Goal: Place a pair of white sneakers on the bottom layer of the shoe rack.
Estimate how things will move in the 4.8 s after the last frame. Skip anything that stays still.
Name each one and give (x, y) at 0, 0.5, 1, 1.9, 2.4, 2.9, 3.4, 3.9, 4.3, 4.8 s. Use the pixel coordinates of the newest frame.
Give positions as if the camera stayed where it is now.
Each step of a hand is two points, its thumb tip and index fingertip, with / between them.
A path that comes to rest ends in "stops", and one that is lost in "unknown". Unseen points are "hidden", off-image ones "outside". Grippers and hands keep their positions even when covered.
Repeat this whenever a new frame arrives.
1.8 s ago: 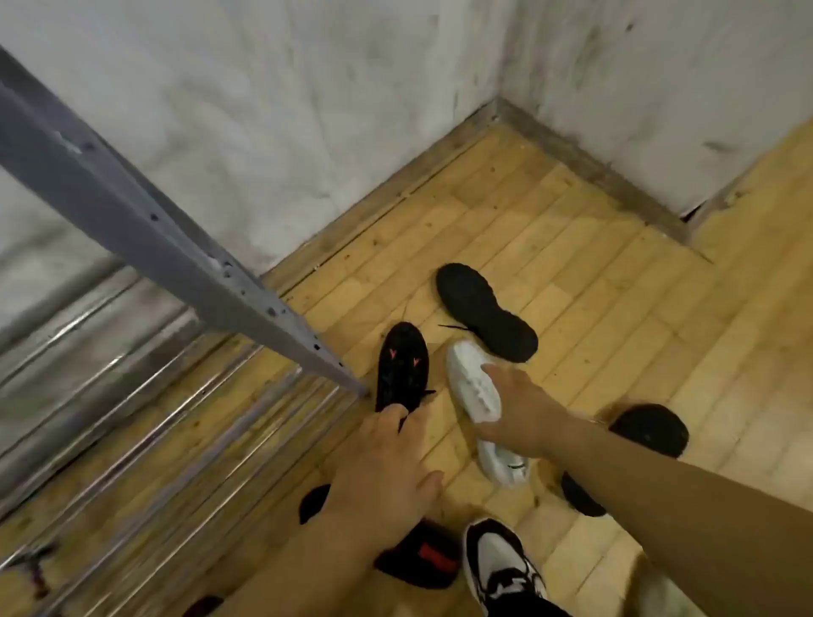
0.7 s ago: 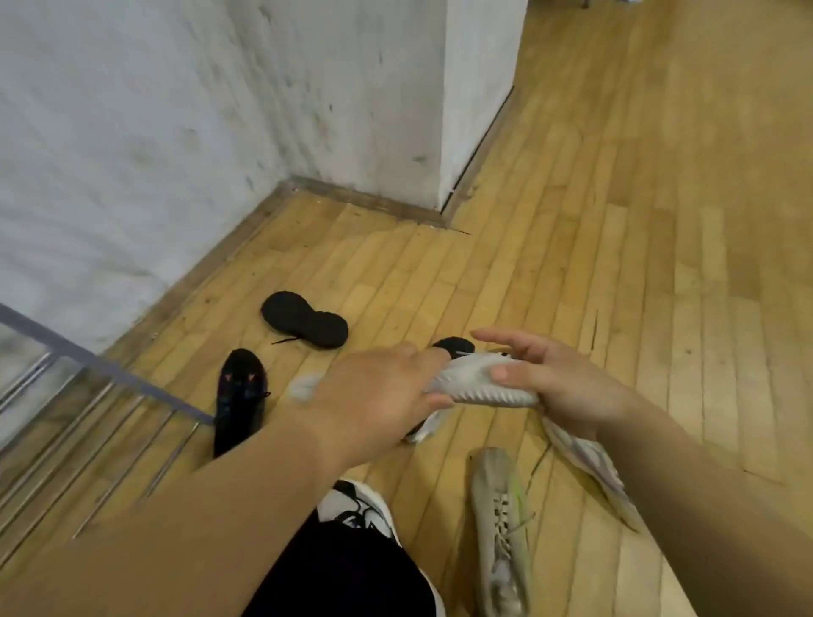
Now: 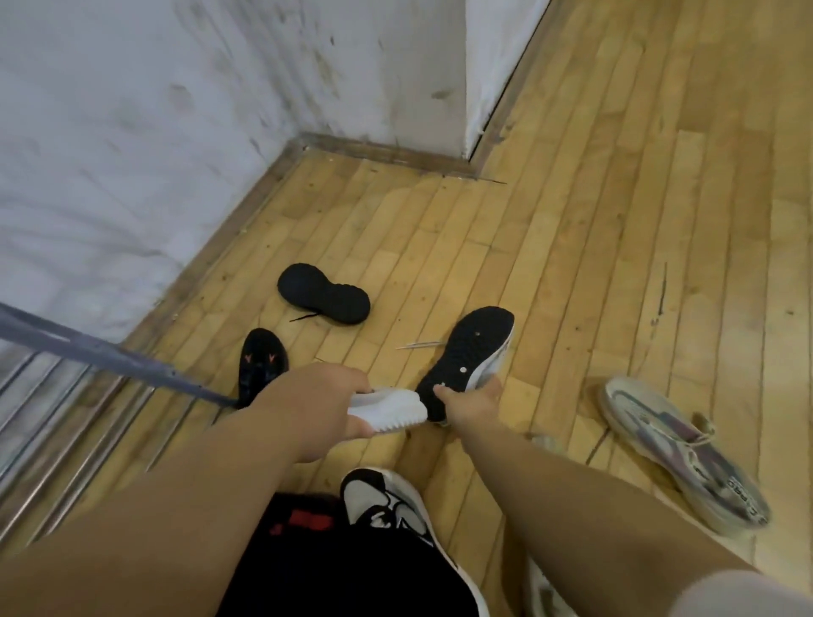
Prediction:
white sneaker: (371, 411) (332, 411) (344, 421) (3, 415) hidden hidden hidden hidden hidden hidden
white striped sneaker with black sole: (470, 360) (439, 346) (418, 346) (418, 346) hidden hidden hidden hidden hidden hidden
left hand: (372, 425)/(367, 394) (334, 418)/(340, 385) (329, 416)/(346, 412) outside unknown
right hand: (435, 384)/(489, 374) (467, 387)/(490, 332) (476, 411)/(490, 358) (1, 395)/(51, 321) unknown

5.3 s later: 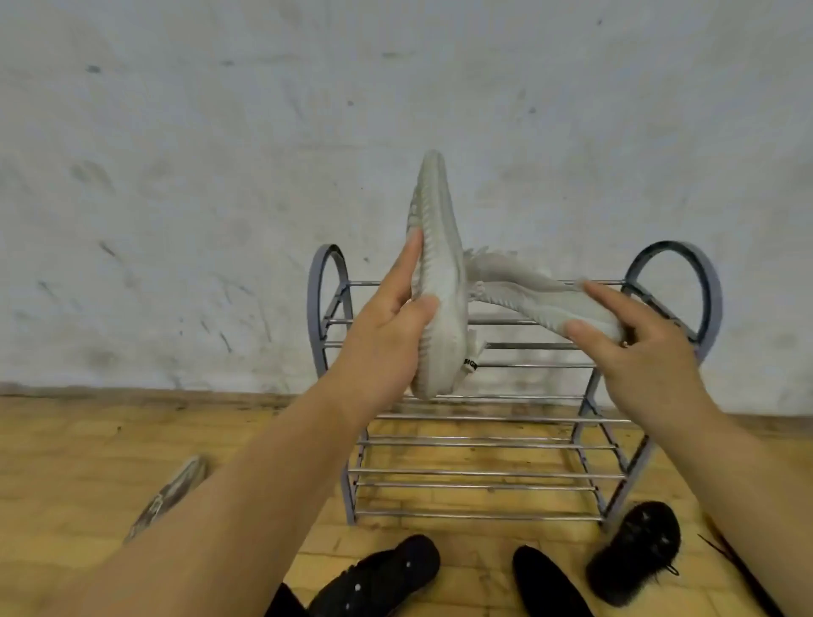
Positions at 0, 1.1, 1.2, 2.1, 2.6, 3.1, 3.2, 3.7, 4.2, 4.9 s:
white sneaker: (540, 299) (573, 310) (573, 310) (533, 318) (534, 321) (649, 400) (666, 420) (571, 556) (460, 524) (420, 465)
white sneaker: (438, 276) (518, 320) (517, 321) (466, 320) (467, 323) (486, 388) (485, 402) (413, 530) (400, 511) (381, 464)
left hand: (429, 292)/(422, 227) (491, 311)/(498, 271) (486, 312)/(494, 277) (473, 334)/(447, 299) (466, 352)/(451, 309) (445, 421)/(462, 367) (441, 433)/(463, 380) (372, 521)/(411, 491) (385, 538)/(394, 501) (384, 510)/(378, 488)
right hand: (568, 320)/(579, 278) (528, 330)/(543, 286) (528, 332)/(544, 289) (542, 327)/(560, 307) (548, 337)/(557, 309) (746, 448)/(667, 382) (770, 466)/(687, 401) (604, 540)/(573, 510) (477, 556)/(480, 515) (425, 496)/(434, 468)

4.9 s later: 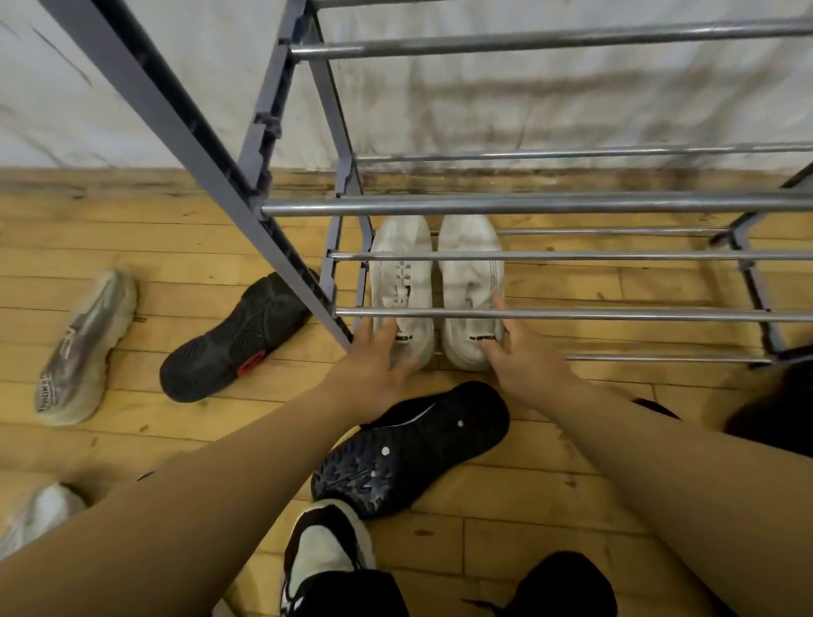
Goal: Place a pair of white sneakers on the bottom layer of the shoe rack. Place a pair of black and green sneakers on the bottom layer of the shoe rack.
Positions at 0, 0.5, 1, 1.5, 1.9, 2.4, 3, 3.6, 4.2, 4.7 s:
black and green sneaker: (412, 447) (412, 447) (425, 445) (475, 472) (488, 465) (481, 482) (471, 478) (472, 479) (227, 493) (104, 548)
black and green sneaker: hidden (168, 531) (168, 531) (168, 531) (168, 531) (168, 531) (168, 531) (168, 531) (168, 531) (179, 598)
black sneaker with gray pattern: (559, 588) (559, 588) (559, 588) (559, 588) (559, 588) (559, 588) outside outside stops
left hand: (413, 359)/(400, 323) (406, 373)/(381, 317) (406, 519)/(403, 415) (407, 448)/(413, 393) (428, 456)/(428, 401) (426, 498)/(416, 416) (413, 501)/(408, 429) (410, 501)/(403, 426) (196, 495)/(142, 446) outside/(103, 595)
right hand: (481, 336)/(495, 291) (474, 347)/(479, 313) (486, 439)/(454, 384) (541, 446)/(542, 414) (555, 449)/(560, 402) (547, 493)/(557, 415) outside/(525, 527) (569, 520)/(590, 442) (297, 435)/(297, 355) (170, 473)/(169, 371)

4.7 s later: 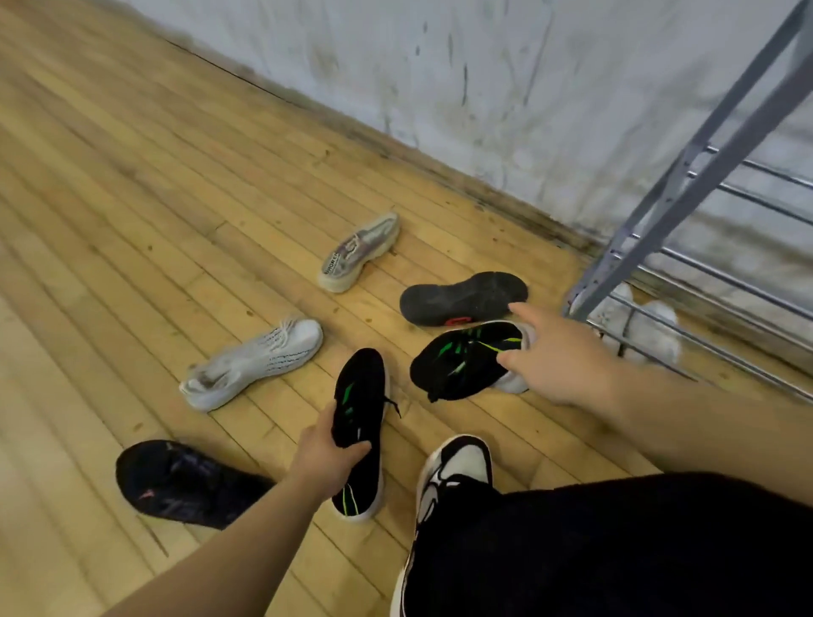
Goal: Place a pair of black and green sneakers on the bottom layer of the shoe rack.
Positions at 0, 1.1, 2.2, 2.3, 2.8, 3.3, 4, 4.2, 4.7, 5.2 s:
black and green sneaker: (470, 360) outside outside outside outside hidden outside outside (765, 370) (734, 315)
black and green sneaker: (360, 433) (580, 160) outside outside outside outside (729, 434) (705, 406) (684, 314) (647, 275)
left hand: (371, 442)/(339, 397) (624, 231)/(570, 75) outside outside outside outside (800, 470)/outside (689, 441)/(735, 394) (668, 358)/(692, 302) (675, 348)/(662, 278)
right hand: (503, 346)/(511, 295) outside unknown

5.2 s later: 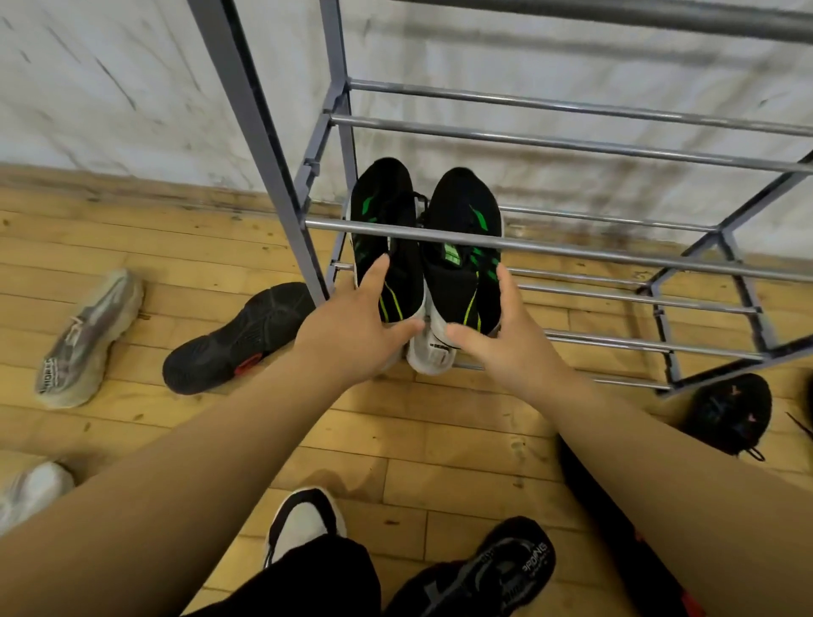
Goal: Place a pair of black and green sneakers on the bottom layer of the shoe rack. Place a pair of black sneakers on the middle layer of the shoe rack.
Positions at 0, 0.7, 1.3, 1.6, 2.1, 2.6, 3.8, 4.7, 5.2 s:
black and green sneaker: (462, 254) (456, 251) (458, 278) stops
black sneaker with gray pattern: (480, 575) (480, 575) (480, 575) (460, 599) (479, 585) (488, 545) outside (803, 474) (795, 487)
left hand: (420, 317)/(384, 248) (386, 317)/(368, 268) (389, 346)/(365, 284) (423, 540)/(424, 469) (438, 560)/(441, 478) (454, 565)/(455, 473) outside outside/(802, 411) outside/(785, 426)
right hand: (443, 323)/(494, 260) (432, 321)/(487, 254) (443, 372)/(472, 303) (498, 569)/(491, 496) (511, 519)/(498, 487) (533, 486)/(522, 467) outside outside outside

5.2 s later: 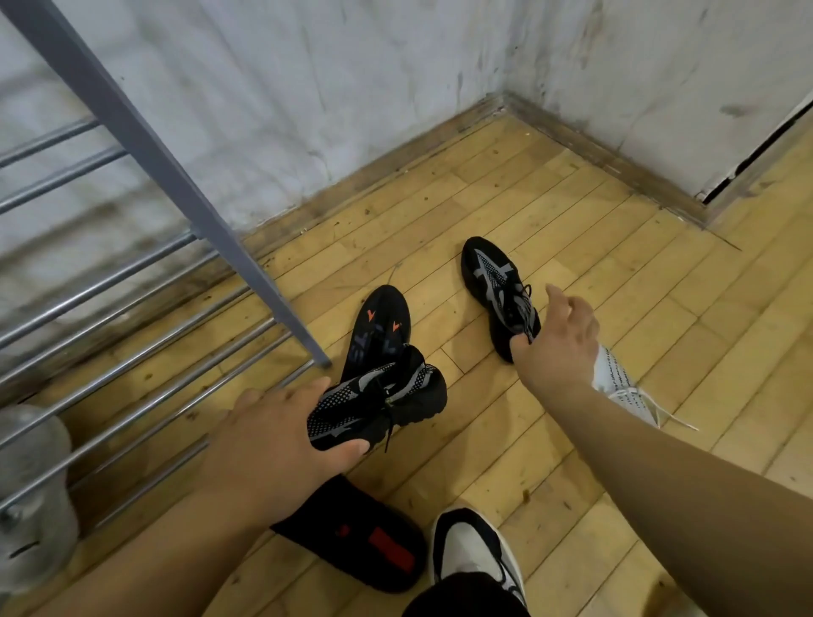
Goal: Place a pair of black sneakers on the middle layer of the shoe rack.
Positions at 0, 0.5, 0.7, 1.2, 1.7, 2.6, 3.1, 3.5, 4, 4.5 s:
black sneaker with gray pattern: (376, 399) (360, 414) (352, 412) hidden hidden hidden hidden hidden hidden hidden
black sneaker with gray pattern: (499, 295) (497, 289) (491, 323) (475, 300) hidden hidden hidden hidden hidden hidden
left hand: (368, 432)/(326, 364) (357, 443)/(321, 371) (354, 443)/(315, 367) outside unknown
right hand: (517, 338)/(552, 290) (500, 347)/(519, 300) (475, 360)/(508, 324) (490, 363)/(538, 277) unknown

